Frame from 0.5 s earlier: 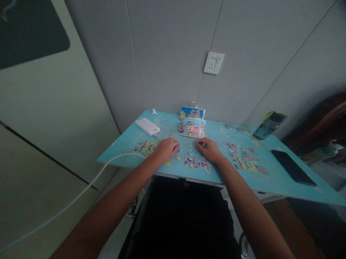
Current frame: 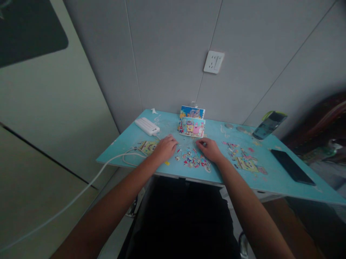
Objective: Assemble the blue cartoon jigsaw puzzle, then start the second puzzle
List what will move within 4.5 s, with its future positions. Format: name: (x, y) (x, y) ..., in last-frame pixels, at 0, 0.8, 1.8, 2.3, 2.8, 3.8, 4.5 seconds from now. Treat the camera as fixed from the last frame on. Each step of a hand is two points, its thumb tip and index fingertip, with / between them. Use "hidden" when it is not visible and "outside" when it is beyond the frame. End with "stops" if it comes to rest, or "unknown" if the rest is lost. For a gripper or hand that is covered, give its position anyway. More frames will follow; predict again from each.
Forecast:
right hand: (198, 144)/(196, 145) (200, 141)/(199, 142) (201, 141)/(200, 143) (203, 140)/(201, 141) (206, 145)/(201, 146) (204, 146)/(199, 147) (197, 150)/(196, 146)

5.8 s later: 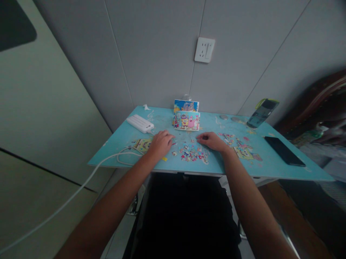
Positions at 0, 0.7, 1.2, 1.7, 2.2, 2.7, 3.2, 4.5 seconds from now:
right hand: (198, 141)/(197, 140) (188, 147)/(185, 144) (189, 145)/(190, 145) (192, 140)/(194, 142) (191, 145)/(191, 144) (189, 149)/(186, 145) (189, 145)/(189, 144) (180, 138)/(181, 141)

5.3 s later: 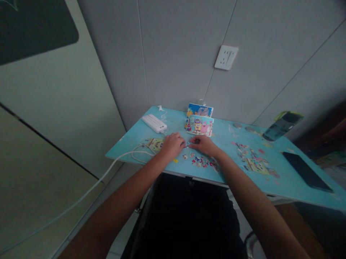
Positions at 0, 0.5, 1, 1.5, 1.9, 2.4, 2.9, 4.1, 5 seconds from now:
small blue jigsaw piece: (188, 145) (189, 144) (189, 145) (188, 143) (188, 142) (189, 141) (209, 138) (213, 149) (213, 150)
right hand: (189, 146)/(190, 143) (190, 144)/(189, 144) (190, 146)/(190, 143) (190, 144)/(189, 143) (190, 144)/(188, 144) (191, 140)/(190, 143) (210, 138)/(208, 139) (217, 150)/(213, 149) (217, 154)/(215, 151)

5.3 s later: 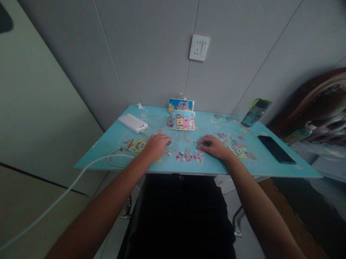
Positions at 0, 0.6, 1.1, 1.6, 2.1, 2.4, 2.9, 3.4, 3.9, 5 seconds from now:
small blue jigsaw piece: (195, 143) (195, 143) (193, 140) (178, 137) (175, 137) (175, 137) (175, 137) (177, 136) (194, 131) hidden
left hand: (164, 143)/(172, 143) (170, 145)/(171, 142) (172, 146)/(172, 142) (166, 144)/(174, 142) stops
right hand: (199, 148)/(199, 146) (203, 139)/(202, 139) (194, 139)/(194, 137) (180, 138)/(180, 137) (179, 138)/(176, 138) (179, 138)/(176, 138) (178, 137)/(177, 136) (179, 135)/(179, 137) (195, 132)/(195, 133) (188, 146)/(190, 146)

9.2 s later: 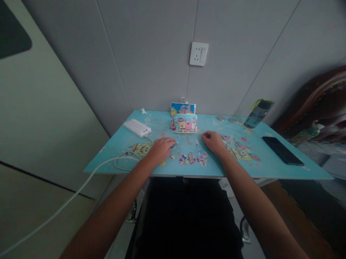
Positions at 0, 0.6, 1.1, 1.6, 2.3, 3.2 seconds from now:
left hand: (168, 147)/(177, 144) (175, 147)/(175, 142) (173, 146)/(175, 142) stops

